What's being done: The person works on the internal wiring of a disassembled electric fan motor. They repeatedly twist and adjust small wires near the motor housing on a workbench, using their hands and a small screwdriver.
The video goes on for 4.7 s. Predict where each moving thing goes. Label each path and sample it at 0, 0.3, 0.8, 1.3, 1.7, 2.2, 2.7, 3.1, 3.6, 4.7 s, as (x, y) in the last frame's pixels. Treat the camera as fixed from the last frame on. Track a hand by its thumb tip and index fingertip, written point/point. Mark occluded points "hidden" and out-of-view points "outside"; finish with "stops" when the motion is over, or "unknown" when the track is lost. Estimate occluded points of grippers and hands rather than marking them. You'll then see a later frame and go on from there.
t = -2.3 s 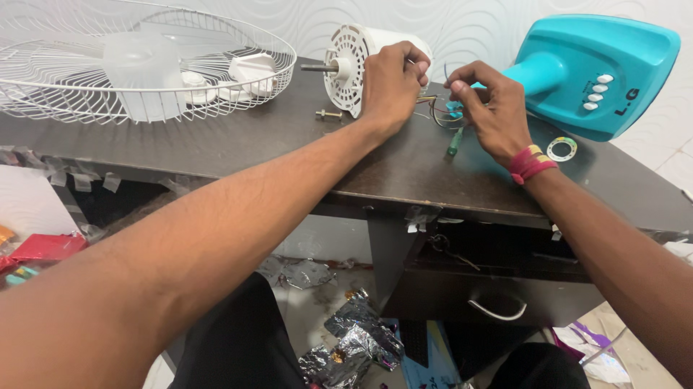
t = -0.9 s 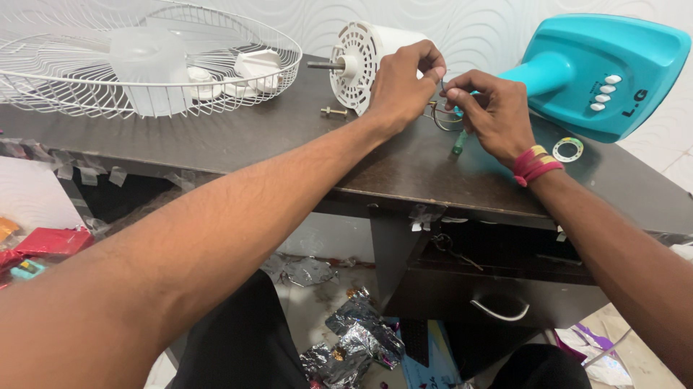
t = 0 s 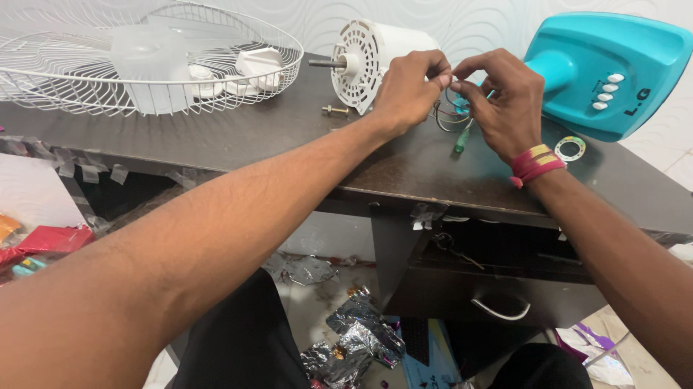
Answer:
left hand: (449, 74)/(445, 78) (448, 75)/(444, 81) (449, 78)/(444, 85) (449, 88)/(443, 91) (447, 93)/(447, 84) (439, 101)/(436, 98) (440, 97)/(438, 94) (446, 94)/(443, 89) (442, 99)/(438, 93) (449, 94)/(443, 92)
right hand: (453, 82)/(463, 75) (453, 82)/(460, 79) (464, 85)/(458, 68) (454, 90)/(456, 82) (452, 89)/(463, 90) (453, 96)/(453, 108) (461, 93)/(460, 83) (454, 92)/(458, 85) (451, 97)/(459, 98) (454, 95)/(457, 87)

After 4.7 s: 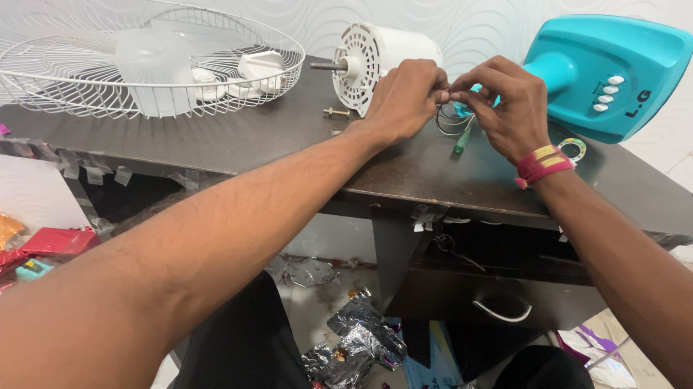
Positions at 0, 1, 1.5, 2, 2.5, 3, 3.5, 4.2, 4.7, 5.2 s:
left hand: (450, 94)/(443, 92) (447, 89)/(441, 94) (442, 96)/(439, 96) (443, 97)/(439, 100) (437, 81)/(434, 82) (435, 80)/(430, 70) (445, 127)/(422, 110) (431, 108)/(421, 100) (422, 120)/(431, 108) (419, 125)/(419, 122)
right hand: (454, 95)/(457, 87) (458, 93)/(472, 82) (454, 95)/(463, 94) (458, 89)/(460, 103) (477, 82)/(468, 97) (453, 102)/(476, 97) (444, 126)/(444, 112) (449, 124)/(449, 121) (457, 114)/(452, 116) (467, 117)/(460, 131)

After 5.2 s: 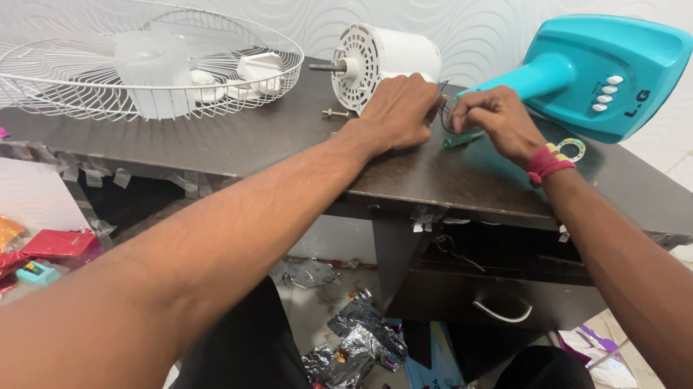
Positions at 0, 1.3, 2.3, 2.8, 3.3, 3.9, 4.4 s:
left hand: (417, 125)/(418, 122) (443, 94)/(431, 76) (444, 86)/(439, 85) (445, 90)/(440, 86) (441, 98)/(440, 71) (439, 77)/(437, 75) (446, 85)/(446, 81)
right hand: (465, 117)/(459, 130) (446, 113)/(436, 105) (450, 125)/(442, 111) (443, 129)/(437, 122) (442, 123)/(440, 116) (475, 81)/(465, 84) (481, 68)/(470, 72)

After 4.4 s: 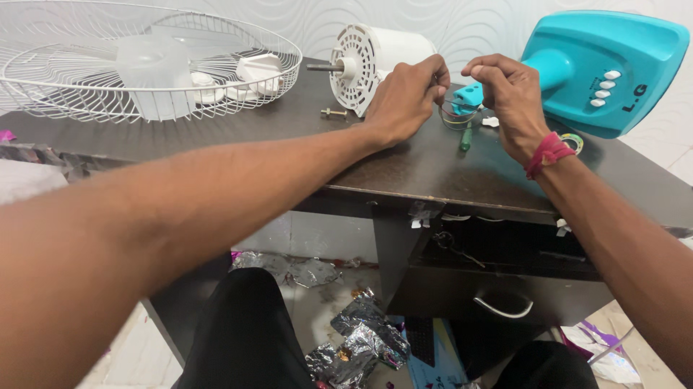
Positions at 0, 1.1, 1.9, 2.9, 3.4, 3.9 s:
right hand: (476, 70)/(465, 74) (457, 88)/(455, 85) (450, 95)/(449, 90) (450, 96)/(448, 91) (456, 88)/(460, 84) (457, 85)/(461, 85)

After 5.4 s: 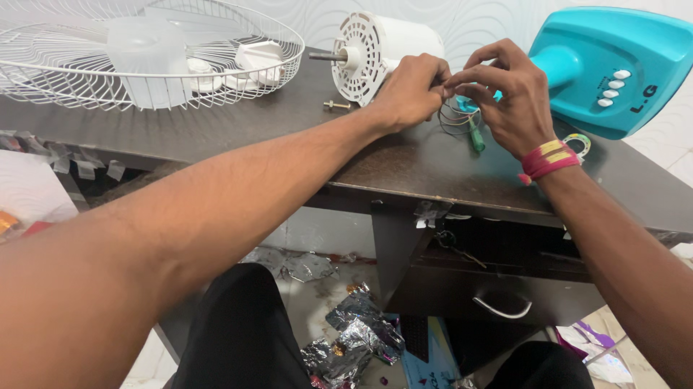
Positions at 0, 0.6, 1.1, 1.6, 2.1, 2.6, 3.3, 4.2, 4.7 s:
left hand: (449, 89)/(450, 90) (449, 97)/(445, 101) (448, 100)/(444, 106) (446, 97)/(447, 102) (449, 99)/(445, 103) (452, 111)/(447, 107) (452, 99)/(447, 106) (454, 98)/(444, 104) (447, 100)/(445, 104)
right hand: (458, 91)/(450, 83) (458, 97)/(453, 87) (458, 100)/(458, 94) (454, 102)/(452, 91) (458, 99)/(466, 99) (466, 100)/(461, 112) (466, 95)/(466, 85) (463, 94)/(470, 95) (470, 85)/(464, 106)

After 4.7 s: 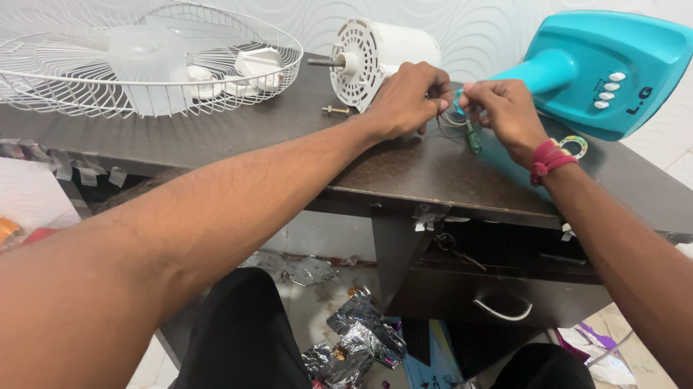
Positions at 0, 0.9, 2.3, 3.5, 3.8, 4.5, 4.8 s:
right hand: (467, 87)/(461, 107) (457, 101)/(457, 85) (466, 94)/(467, 80) (467, 105)/(463, 97) (461, 101)/(467, 94) (461, 100)/(460, 109) (469, 95)/(463, 98)

